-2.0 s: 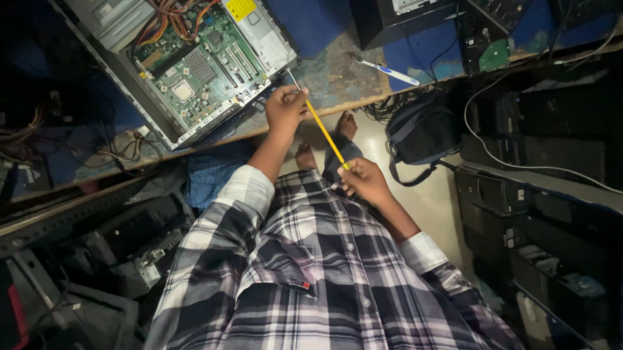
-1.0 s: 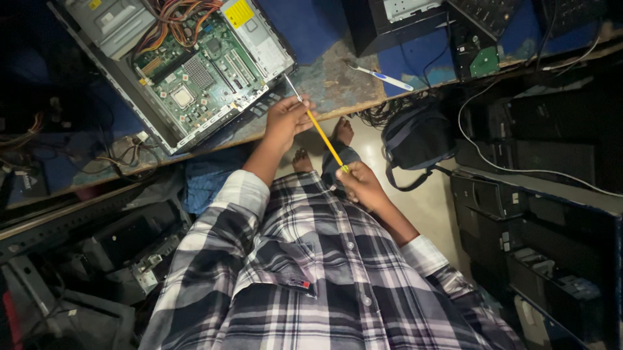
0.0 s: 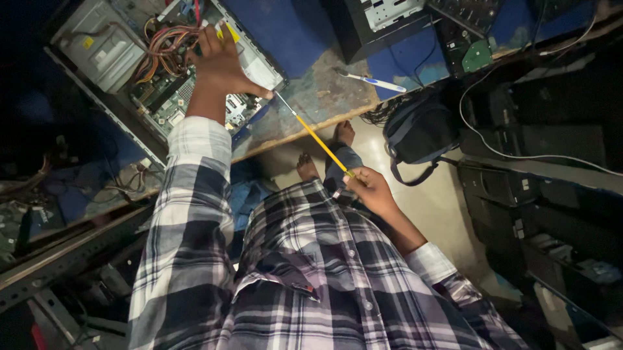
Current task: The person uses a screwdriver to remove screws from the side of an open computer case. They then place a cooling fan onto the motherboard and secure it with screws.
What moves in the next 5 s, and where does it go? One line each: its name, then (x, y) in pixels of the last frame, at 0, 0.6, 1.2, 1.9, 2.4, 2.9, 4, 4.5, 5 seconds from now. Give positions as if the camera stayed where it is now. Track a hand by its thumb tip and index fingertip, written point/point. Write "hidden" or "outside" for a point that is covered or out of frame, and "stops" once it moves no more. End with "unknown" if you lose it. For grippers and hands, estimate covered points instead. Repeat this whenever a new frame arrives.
right hand: (346, 180)/(347, 179) (346, 180)/(351, 183) (346, 174)/(344, 181) (350, 168)/(349, 182) (352, 167)/(346, 186) (351, 164)/(344, 186) (347, 164)/(344, 182) (347, 168)/(354, 175) (349, 172)/(358, 173)

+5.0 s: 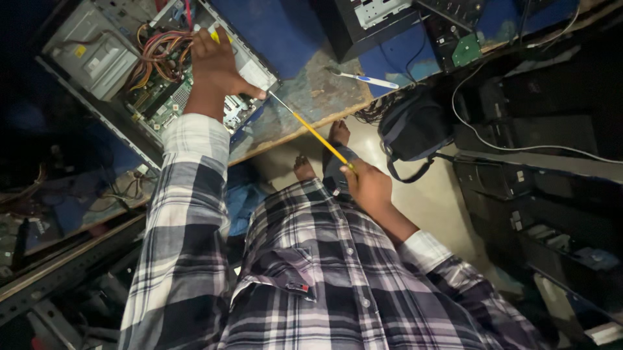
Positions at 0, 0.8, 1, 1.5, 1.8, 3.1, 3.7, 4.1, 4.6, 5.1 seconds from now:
long yellow screwdriver: (312, 131) (313, 130) (311, 133) (312, 131) (336, 125) (310, 143) (307, 133) (290, 144) (262, 128) (301, 134)
left hand: (261, 98)/(215, 25) (262, 97)/(216, 26) (262, 99)/(216, 28) (265, 94)/(218, 25) (266, 81)/(233, 37) (303, 144)/(306, 136) (319, 141)/(310, 126) (307, 145)/(305, 136) (277, 122)/(284, 124) (170, 118)/(168, 110)
right hand: (345, 170)/(353, 170) (343, 165)/(351, 169) (341, 165)/(349, 175) (343, 163)/(347, 172) (367, 165)/(366, 175) (401, 51)/(401, 47) (327, 127)/(322, 126) (316, 132)/(312, 137) (300, 171)/(299, 149) (337, 159)/(345, 157)

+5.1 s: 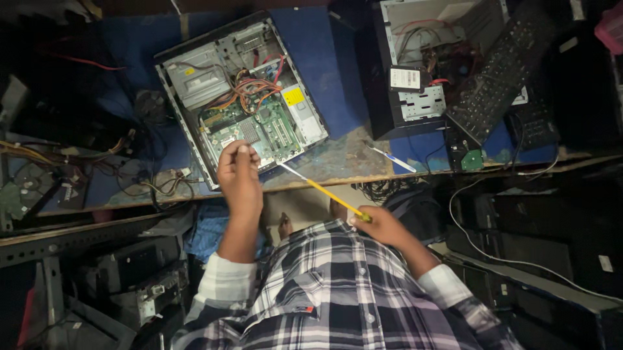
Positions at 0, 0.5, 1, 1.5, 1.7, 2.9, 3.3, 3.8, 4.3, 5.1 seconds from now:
long yellow screwdriver: (326, 192) (343, 186) (339, 193) (339, 197) (340, 201) (337, 202) (333, 201) stops
left hand: (243, 148)/(244, 142) (278, 163)/(276, 154) (286, 164)/(290, 156) (288, 167)/(293, 163) (288, 173)/(295, 169) (306, 173)/(305, 166) (310, 176)/(306, 163) (312, 175)/(307, 160) (309, 173)/(306, 162) (317, 169)/(313, 169)
right hand: (351, 222)/(357, 222) (367, 222)/(373, 223) (369, 226)/(375, 225) (371, 233)/(378, 222) (373, 238)/(380, 234) (356, 236)/(362, 238) (347, 232)/(353, 231) (345, 230)/(350, 233) (353, 225)/(343, 236) (347, 237)/(349, 238)

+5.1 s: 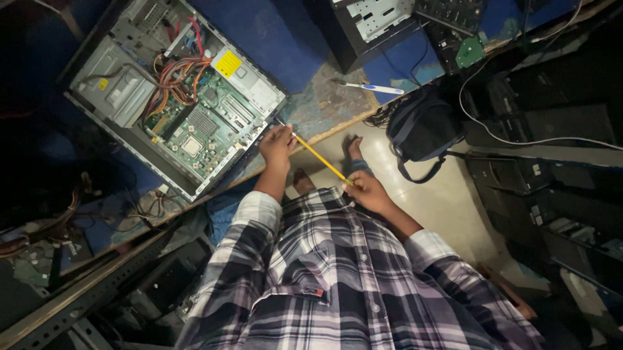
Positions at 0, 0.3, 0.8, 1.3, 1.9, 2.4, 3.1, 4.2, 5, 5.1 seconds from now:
left hand: (289, 125)/(285, 126) (291, 131)/(293, 128) (297, 135)/(297, 143) (270, 112)/(224, 58) (272, 121)/(228, 64) stops
right hand: (345, 186)/(348, 185) (350, 176)/(344, 186) (346, 175)/(350, 192) (345, 179)/(346, 189) (350, 179)/(353, 185) (350, 172)/(352, 183) (347, 172)/(347, 187) (346, 177)/(346, 190) (348, 176)/(356, 184) (349, 171)/(354, 183)

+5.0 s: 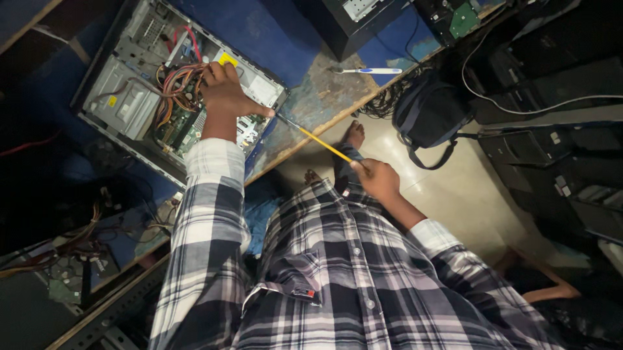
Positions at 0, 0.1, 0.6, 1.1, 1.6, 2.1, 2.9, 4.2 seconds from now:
right hand: (354, 165)/(363, 172) (354, 160)/(361, 172) (354, 162)/(359, 171) (354, 167)/(363, 173) (350, 172)/(357, 173) (346, 182)/(350, 182) (356, 172)/(363, 172) (354, 163)/(351, 180)

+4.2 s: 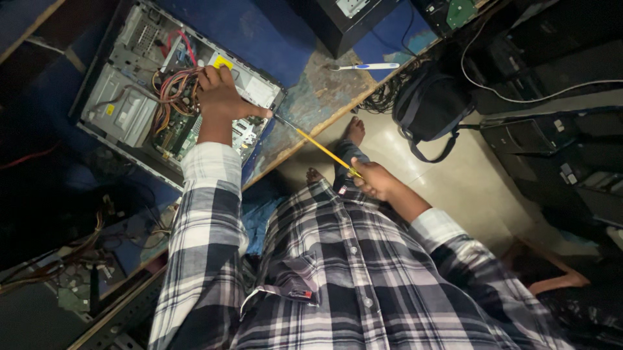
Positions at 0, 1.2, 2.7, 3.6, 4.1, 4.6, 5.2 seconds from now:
long yellow screwdriver: (318, 146) (319, 142) (308, 131) (309, 143) stops
left hand: (268, 117)/(219, 65) (270, 116)/(221, 65) (258, 103)/(235, 97) (256, 113)/(203, 60) stops
right hand: (352, 160)/(350, 177) (352, 167)/(356, 172) (341, 156)/(348, 160) (338, 162)/(339, 177) (345, 161)/(348, 168) (345, 168)/(349, 171) (345, 160)/(344, 173)

